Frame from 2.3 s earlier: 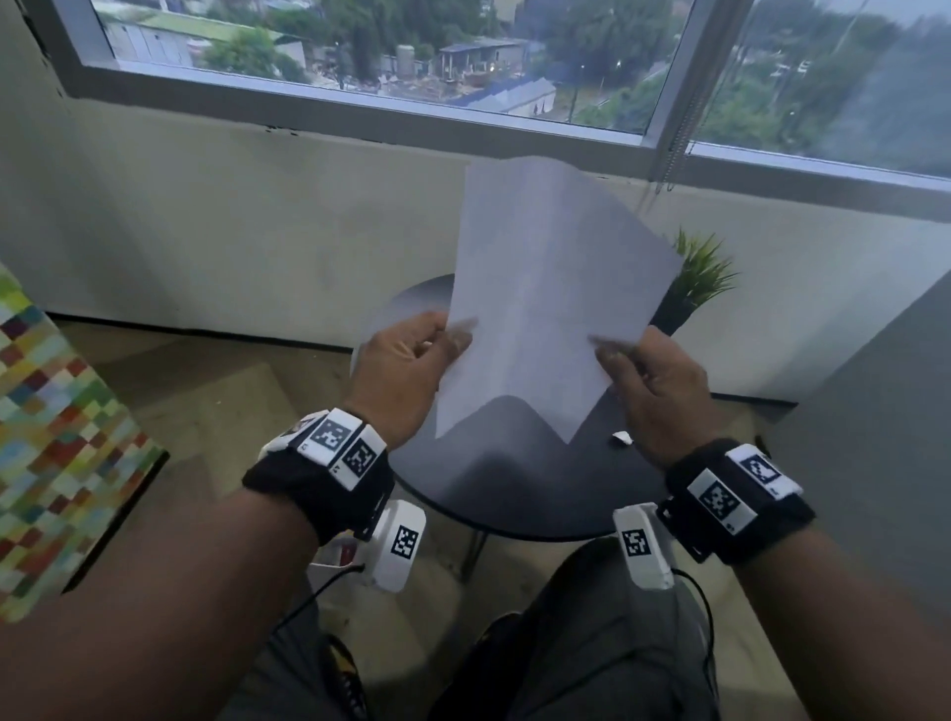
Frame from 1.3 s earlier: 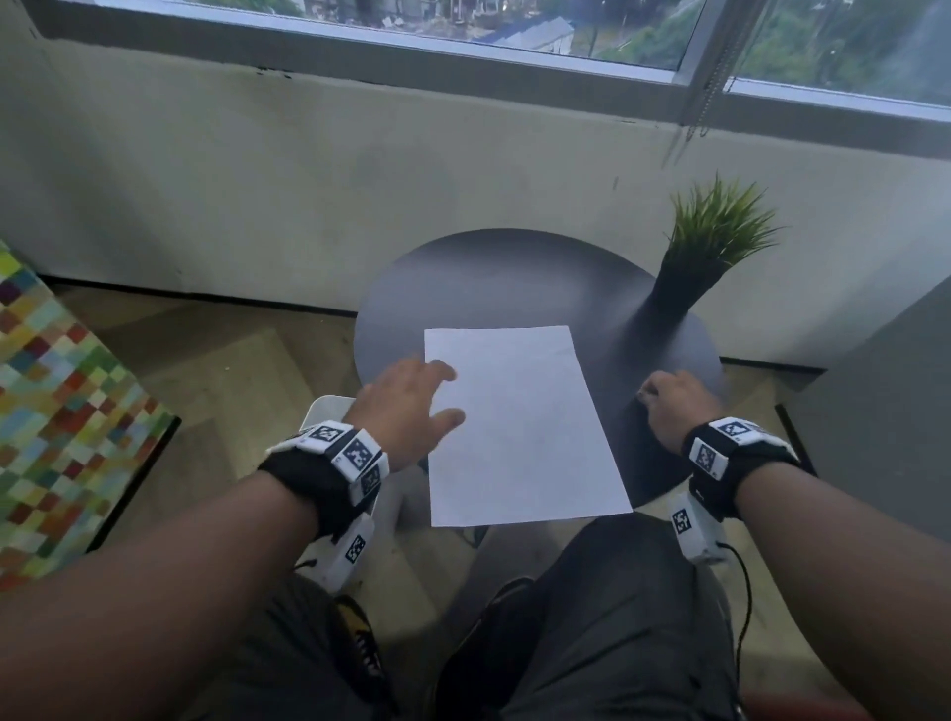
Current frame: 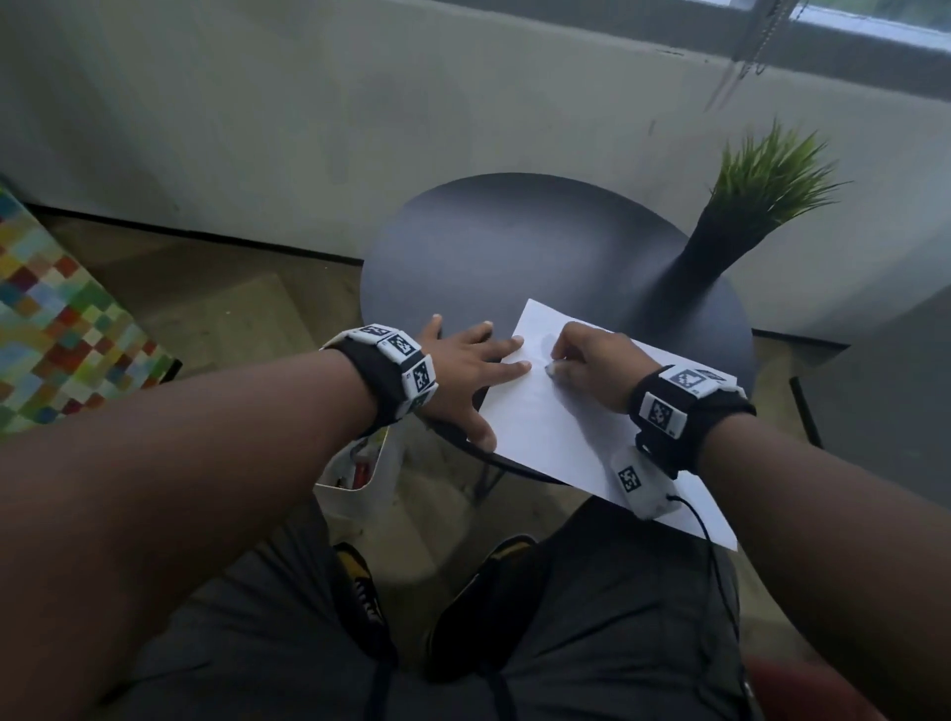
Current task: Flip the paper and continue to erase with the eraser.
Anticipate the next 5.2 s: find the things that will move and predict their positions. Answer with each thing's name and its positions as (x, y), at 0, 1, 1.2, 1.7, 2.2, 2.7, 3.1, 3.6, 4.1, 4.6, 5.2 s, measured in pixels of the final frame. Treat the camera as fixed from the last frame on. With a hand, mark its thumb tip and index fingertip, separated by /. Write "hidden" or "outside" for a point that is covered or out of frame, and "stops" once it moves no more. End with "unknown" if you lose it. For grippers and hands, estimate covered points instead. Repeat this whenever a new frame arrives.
white sheet of paper: (597, 422) (620, 377) (637, 372) (644, 369) (619, 379) (639, 371) (620, 375) (605, 421) (592, 453) (600, 455) (602, 459)
small white eraser: (551, 369) hidden hidden hidden hidden hidden hidden (574, 385) hidden hidden (561, 389)
left hand: (496, 444)/(526, 358) (515, 451)/(539, 358) (516, 449)/(539, 358) (516, 447)/(548, 360) (515, 451)/(558, 363) (515, 454)/(558, 366) (514, 452)/(555, 364) (510, 447)/(519, 345) (491, 456)/(533, 357) (492, 453)/(535, 352) (519, 451)/(535, 352)
right hand: (553, 366)/(559, 362) (514, 420)/(510, 410) (539, 370)/(546, 372) (553, 386)/(555, 386) (541, 434)/(541, 432) (553, 402)/(561, 397) (548, 430)/(547, 426) (573, 384)/(583, 381) (529, 380)/(532, 378) (552, 392)/(551, 393) (564, 389)/(576, 388)

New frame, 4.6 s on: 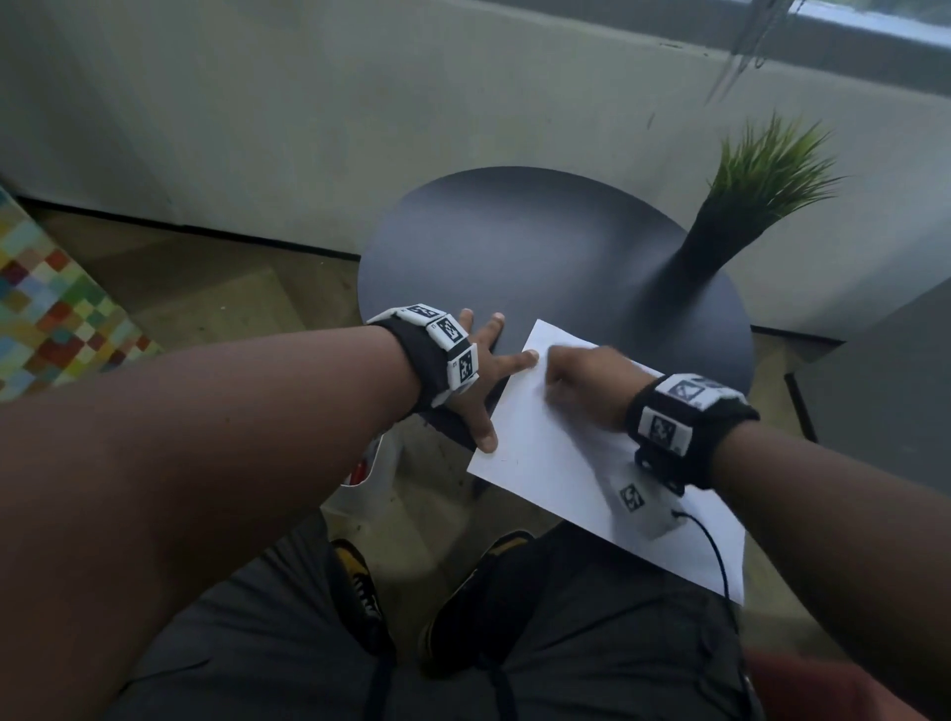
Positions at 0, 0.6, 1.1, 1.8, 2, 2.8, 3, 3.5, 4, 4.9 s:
white sheet of paper: (600, 449) (602, 453) (605, 467) (599, 481) (597, 468) (592, 480) (596, 480) (595, 475) (598, 484) (595, 485)
small white eraser: hidden (561, 383) (572, 392) (539, 436) (574, 391) (562, 374) (560, 370) (553, 360) (548, 382) (538, 425)
left hand: (491, 448)/(534, 346) (518, 445)/(535, 346) (511, 452)/(547, 336) (517, 456)/(555, 349) (516, 456)/(554, 349) (523, 447)/(546, 349) (522, 447)/(547, 347) stops
right hand: (552, 386)/(551, 388) (564, 383)/(576, 382) (574, 393)/(587, 391) (556, 436)/(558, 437) (582, 390)/(589, 390) (547, 367)/(555, 370) (535, 390)/(528, 386) (555, 358)/(564, 363) (543, 402)/(541, 401) (550, 425)/(561, 426)

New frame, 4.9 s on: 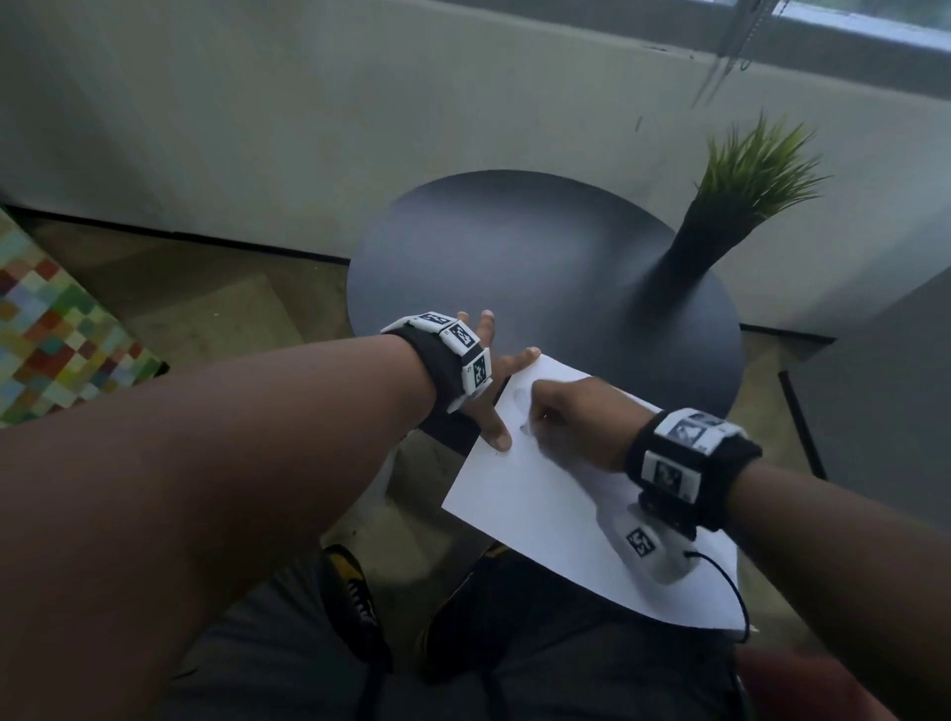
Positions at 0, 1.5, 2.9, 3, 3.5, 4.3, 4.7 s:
white sheet of paper: (585, 488) (561, 495) (527, 495) (522, 494) (470, 475) (471, 468) (477, 460)
small white eraser: (528, 428) hidden (554, 397) (551, 400) (534, 433) (553, 383) (547, 384)
left hand: (512, 451)/(538, 343) (532, 456)/(546, 351) (531, 406)/(534, 361) (545, 446)/(529, 381) (489, 441)/(538, 357) (489, 438)/(543, 354) (493, 437)/(545, 352)
right hand: (539, 428)/(550, 429) (548, 421)/(557, 423) (559, 392)/(567, 395) (554, 396)/(561, 398) (549, 424)/(549, 426) (556, 376)/(558, 372) (532, 390)/(530, 387)

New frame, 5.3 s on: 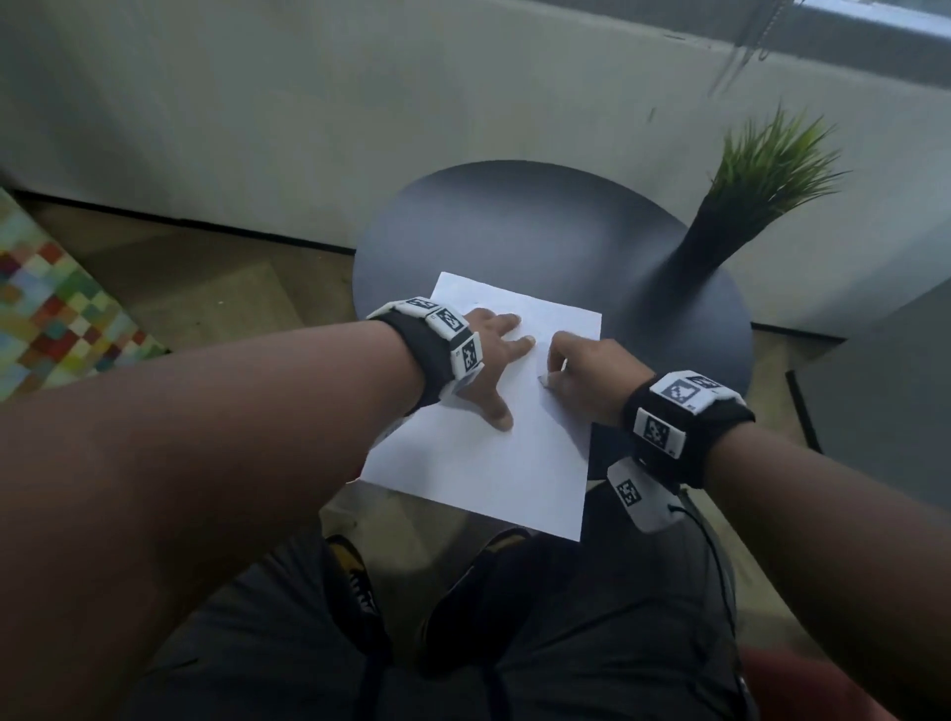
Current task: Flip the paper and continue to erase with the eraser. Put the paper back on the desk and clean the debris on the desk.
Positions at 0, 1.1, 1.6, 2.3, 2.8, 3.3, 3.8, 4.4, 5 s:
white sheet of paper: (493, 404) (531, 360) (529, 359) (527, 357) (528, 355) (552, 350) (553, 351) (555, 358) (484, 436)
small white eraser: (545, 381) (579, 363) hidden hidden (604, 409) (539, 411) (574, 393) (611, 374) (641, 380)
left hand: (506, 422)/(527, 332) (514, 444)/(551, 344) (512, 456)/(557, 348) (518, 453)/(565, 352) (522, 456)/(567, 358) (494, 441)/(499, 343) (491, 444)/(508, 348) (489, 446)/(507, 348) (424, 391)/(399, 419)
right hand: (546, 375)/(558, 374) (583, 356)/(588, 355) (562, 393)/(560, 388) (549, 443)/(559, 438) (603, 408)/(613, 406) (542, 405)/(546, 398) (508, 420)/(508, 422) (614, 367)/(616, 366) (553, 465)/(553, 471)

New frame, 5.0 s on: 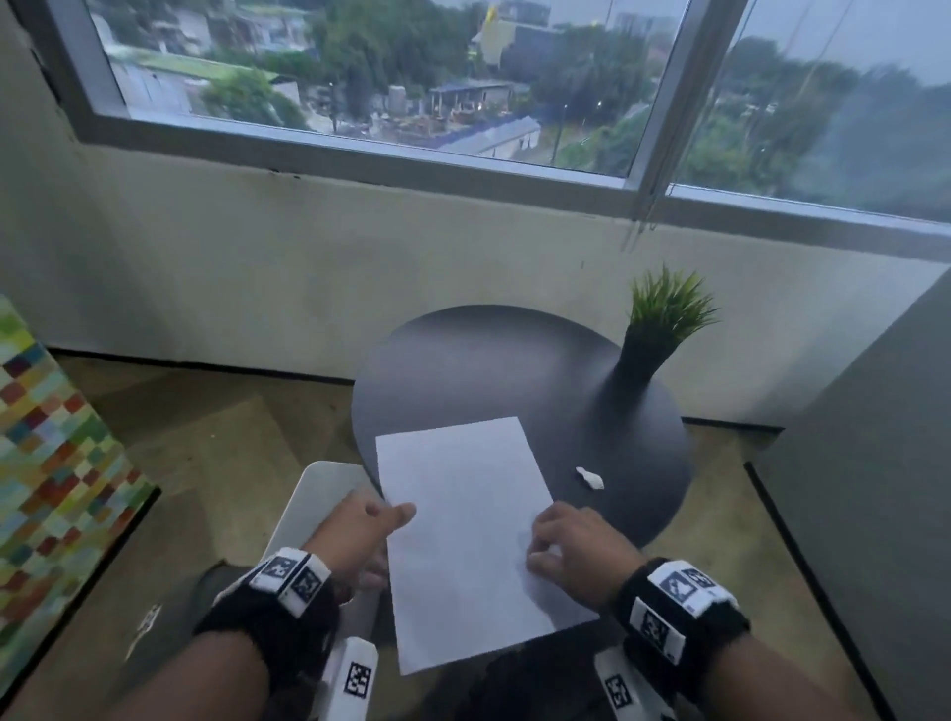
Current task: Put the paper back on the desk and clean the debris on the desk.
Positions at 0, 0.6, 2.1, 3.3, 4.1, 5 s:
white sheet of paper: (470, 535) (516, 372) (514, 353) (517, 333) stops
left hand: (417, 500)/(395, 529) (451, 349)/(457, 347) (487, 416)/(498, 381) (458, 389)/(430, 352) (491, 428)/(485, 403) (512, 460)/(513, 464)
right hand: (530, 558)/(531, 564) (585, 379)/(591, 385) (546, 378)/(547, 381) (517, 422)/(526, 390) (528, 430)/(541, 400) (568, 445)/(588, 422)

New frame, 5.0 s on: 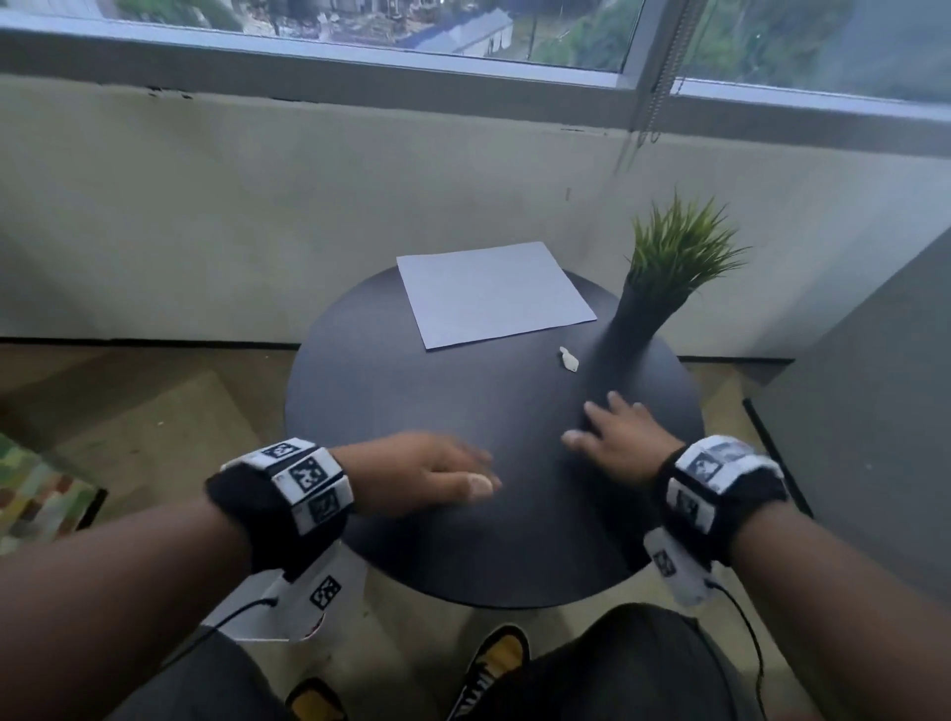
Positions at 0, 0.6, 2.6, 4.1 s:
white plastic trash bin: (282, 602) (282, 602) (291, 608) (302, 591)
left hand: (489, 489)/(492, 475) (272, 525)/(226, 537) (219, 610)/(229, 600) (241, 590)/(246, 576)
right hand: (560, 439)/(582, 403) (457, 562)/(512, 500) (364, 462)/(391, 432) (374, 535)/(375, 524)

